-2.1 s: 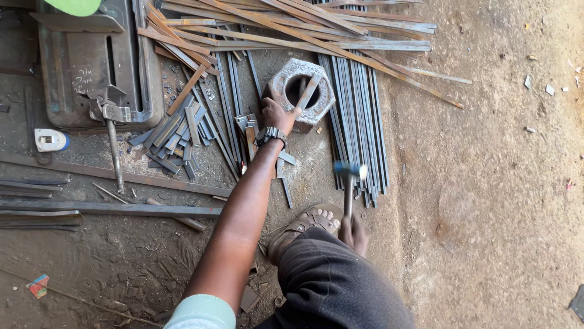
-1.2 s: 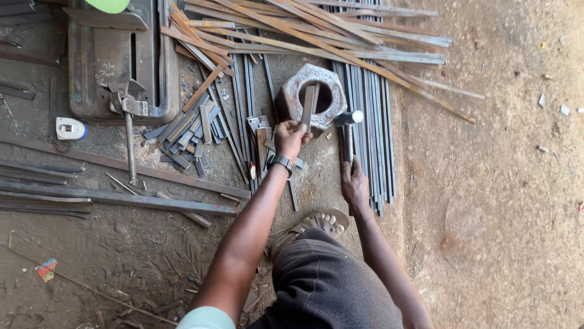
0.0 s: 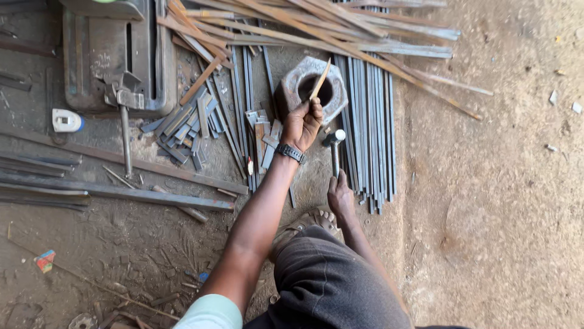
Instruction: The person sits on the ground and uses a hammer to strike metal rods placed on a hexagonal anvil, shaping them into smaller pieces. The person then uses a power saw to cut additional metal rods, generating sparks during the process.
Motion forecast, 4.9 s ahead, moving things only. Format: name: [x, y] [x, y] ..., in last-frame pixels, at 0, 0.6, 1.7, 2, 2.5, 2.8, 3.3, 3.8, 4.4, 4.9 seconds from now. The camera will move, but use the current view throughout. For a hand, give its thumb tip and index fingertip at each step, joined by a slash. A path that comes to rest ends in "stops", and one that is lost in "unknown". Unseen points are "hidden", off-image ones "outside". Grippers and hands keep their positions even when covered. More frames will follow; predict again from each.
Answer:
hammer: [335, 153] [338, 156] [336, 113] [333, 116] stops
short rust-streaked steel strip: [320, 82] [319, 95] [310, 165] [313, 169] stops
short gray steel strip: [271, 142] [271, 142] [271, 142] [271, 142] [274, 134] [289, 87] [303, 75] [302, 73] [296, 76] [292, 73]
left hand: [307, 104]/[314, 100] [310, 114]/[301, 129] [304, 183]/[304, 190] [294, 162]/[279, 171] [283, 153]/[279, 157] [296, 115]/[299, 116] [302, 86]/[310, 88] [299, 78]/[307, 81] [289, 84]/[308, 87] [290, 85]/[297, 91]
right hand: [334, 177]/[342, 167] [338, 183]/[345, 174] [338, 142]/[345, 126] [333, 142]/[342, 127] [331, 145]/[341, 131] [330, 143]/[341, 129] [331, 145]/[342, 133] [329, 143]/[339, 128] [329, 146]/[341, 133] [328, 147]/[340, 134]

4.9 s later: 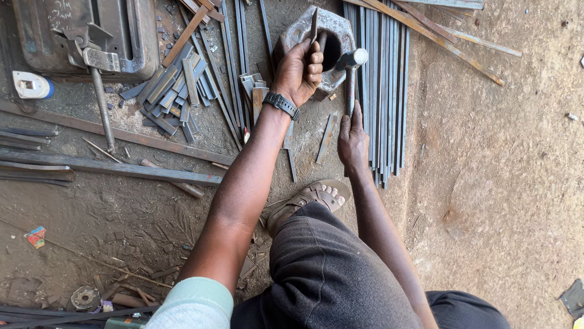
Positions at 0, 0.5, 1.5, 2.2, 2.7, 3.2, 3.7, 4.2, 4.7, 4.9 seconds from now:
hammer: [351, 80] [346, 74] [355, 64] [354, 73] [356, 71] [352, 73] [344, 45] [365, 66] [356, 76] [355, 75]
short gray steel strip: [314, 27] [309, 41] [326, 129] [325, 137] stops
short brownish steel strip: [277, 126] [277, 126] [277, 126] [309, 80] [325, 30] [309, 46] [310, 44] [316, 48] [321, 46] [318, 39]
left hand: [306, 39]/[315, 47] [302, 69]/[299, 89] [322, 144]/[308, 148] [305, 113]/[311, 115] [319, 37]/[328, 42] [306, 69]/[311, 84] [307, 68]/[304, 93] [311, 72]/[314, 86] [313, 45]/[318, 54] [310, 48]/[313, 63]
right hand: [345, 117]/[359, 102] [345, 120]/[359, 102] [354, 104]/[366, 88] [352, 111]/[365, 96] [352, 108]/[366, 92] [348, 110]/[362, 93] [342, 99]/[358, 72] [361, 104]/[372, 90] [352, 111]/[358, 100] [351, 112]/[357, 101]

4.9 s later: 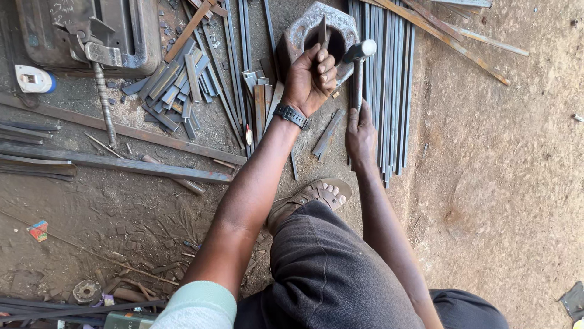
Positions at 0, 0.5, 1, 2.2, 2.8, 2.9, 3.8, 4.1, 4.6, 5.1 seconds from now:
short brownish steel strip: [323, 35] [320, 21] [322, 27] [327, 129] stops
short blue-gray steel strip: [274, 104] [274, 104] [274, 104] [277, 108] [279, 97] [296, 87] [313, 71] [313, 69] [311, 72] [303, 83]
left hand: [315, 44]/[318, 59] [313, 35]/[316, 52] [320, 40]/[320, 58] [278, 133]/[259, 122] [272, 121]/[276, 120] [288, 107]/[294, 104] [306, 85]/[313, 85] [305, 83]/[311, 81] [305, 91]/[316, 88] [288, 112]/[299, 111]

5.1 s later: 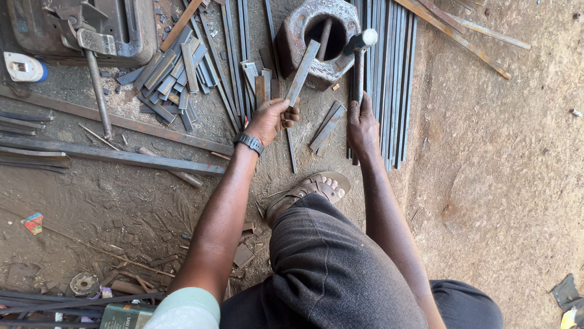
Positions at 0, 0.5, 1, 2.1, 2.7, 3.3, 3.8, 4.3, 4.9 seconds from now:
hammer: [360, 62] [359, 66] [338, 53] [359, 67] [361, 68] [359, 67] [357, 48] [371, 47] [365, 57]
short blue-gray steel strip: [302, 73] [336, 38] [324, 56] [334, 21] [329, 25] [315, 39] [323, 37] [318, 43] [324, 116]
left hand: [286, 103]/[297, 103] [317, 63]/[317, 83] [320, 60]/[317, 86] [332, 34]/[338, 40] [328, 42]/[340, 44] [300, 74]/[313, 75] [313, 62]/[314, 81] [308, 69]/[313, 80] [270, 120]/[258, 114]
right hand: [354, 106]/[363, 94] [353, 102]/[364, 90] [341, 100]/[351, 79] [355, 106]/[362, 92] [356, 108]/[364, 96] [353, 106]/[362, 92] [355, 100]/[370, 77] [364, 91]/[376, 76] [360, 96]/[369, 82]

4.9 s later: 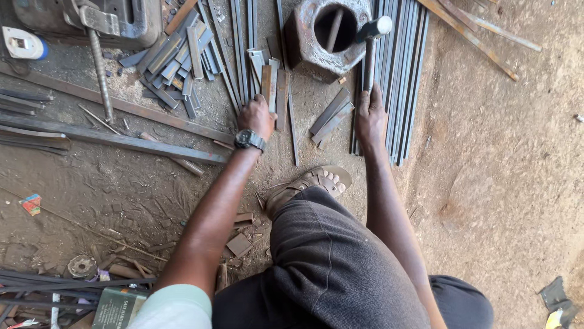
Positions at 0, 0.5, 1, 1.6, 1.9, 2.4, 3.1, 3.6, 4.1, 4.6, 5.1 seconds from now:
hammer: [370, 52] [369, 53] [368, 51] [366, 53] [367, 52] [367, 50] [366, 50] [366, 51] [364, 50] [351, 39] [362, 57]
short rusty orange steel strip: [266, 86] [322, 30] [340, 13] [342, 10] [344, 10] [345, 12] [350, 12] [349, 13] [327, 32] [328, 34] [326, 71]
left hand: [272, 113]/[260, 107] [317, 56]/[321, 49] [332, 18]/[342, 21] [333, 13]/[341, 16] [331, 14]/[342, 18] [334, 26]/[341, 22] [341, 24]/[343, 20] [340, 24]/[344, 19] [315, 57]/[313, 70] [323, 51]/[318, 75] [320, 100]/[316, 115]
right hand: [364, 91]/[373, 77] [363, 95]/[375, 84] [361, 93]/[371, 79] [359, 93]/[370, 81] [359, 93]/[368, 80] [359, 89]/[369, 75] [358, 92]/[369, 79] [358, 90]/[368, 79] [360, 94]/[370, 83] [348, 89]/[363, 66] [361, 103]/[370, 90]

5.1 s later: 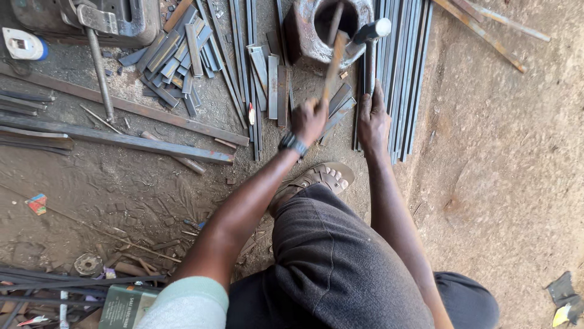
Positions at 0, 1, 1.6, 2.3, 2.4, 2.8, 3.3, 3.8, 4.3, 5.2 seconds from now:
hammer: [370, 53] [371, 54] [375, 48] [370, 51] [372, 54] [373, 52] [371, 51] [354, 32] [375, 53] [373, 53]
short rusty orange steel strip: [333, 68] [337, 113] stops
short dark gray steel strip: hidden hidden hidden [349, 4] [351, 3] [352, 1] [340, 24] [336, 31] [328, 98] [321, 113]
short gray steel strip: [273, 87] [273, 87] [273, 87] [273, 87] [273, 87] [273, 87] [273, 87] [273, 87] [273, 87] [350, 22]
left hand: [326, 96]/[321, 112] [275, 109]/[267, 108] [271, 97]/[268, 89] [341, 21]/[346, 22] [342, 16]/[350, 19] [344, 4]/[353, 6] [328, 42]/[305, 36] [329, 44]/[296, 40] [320, 114]/[307, 109] [330, 36]/[339, 33]
right hand: [368, 100]/[378, 87] [365, 99]/[376, 85] [367, 93]/[376, 78] [364, 95]/[371, 81] [365, 96]/[374, 81] [365, 93]/[375, 78] [366, 93]/[380, 76] [352, 79]/[362, 59] [369, 95]/[381, 82] [363, 97]/[373, 85]

